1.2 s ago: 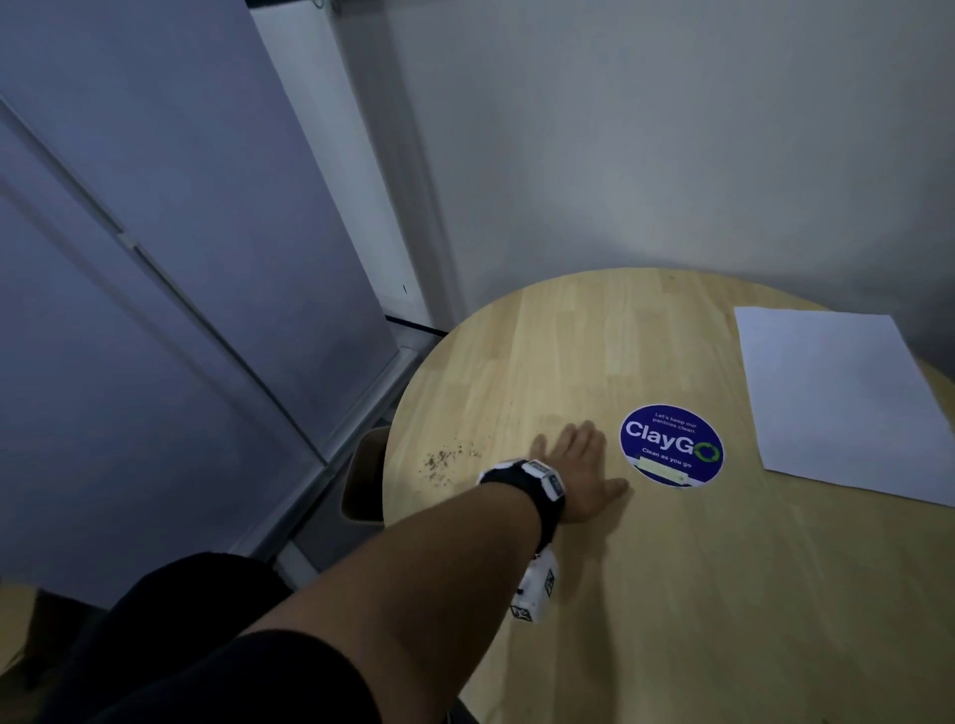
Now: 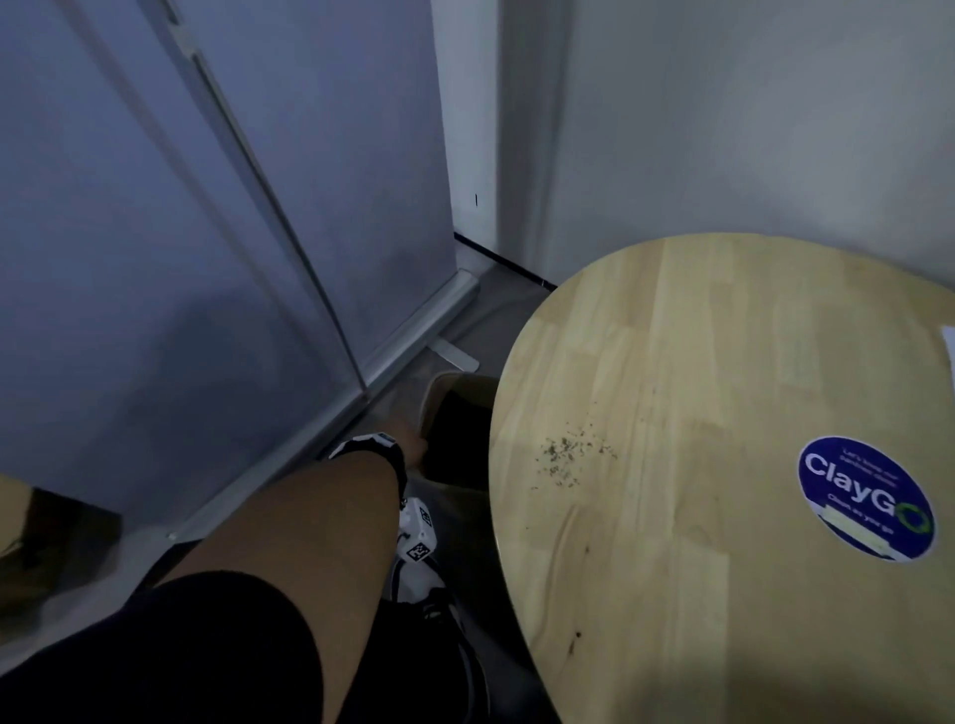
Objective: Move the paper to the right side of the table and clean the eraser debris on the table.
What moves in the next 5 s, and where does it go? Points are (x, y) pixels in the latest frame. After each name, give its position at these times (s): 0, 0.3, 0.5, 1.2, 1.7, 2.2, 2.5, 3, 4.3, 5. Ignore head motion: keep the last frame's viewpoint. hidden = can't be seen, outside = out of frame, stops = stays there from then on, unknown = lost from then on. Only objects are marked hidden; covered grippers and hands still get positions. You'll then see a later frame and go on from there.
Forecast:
beige trash bin: (457, 430) (453, 467) (450, 493) (444, 484) (454, 482) (445, 487) (451, 495) (443, 495) (448, 517) (452, 534)

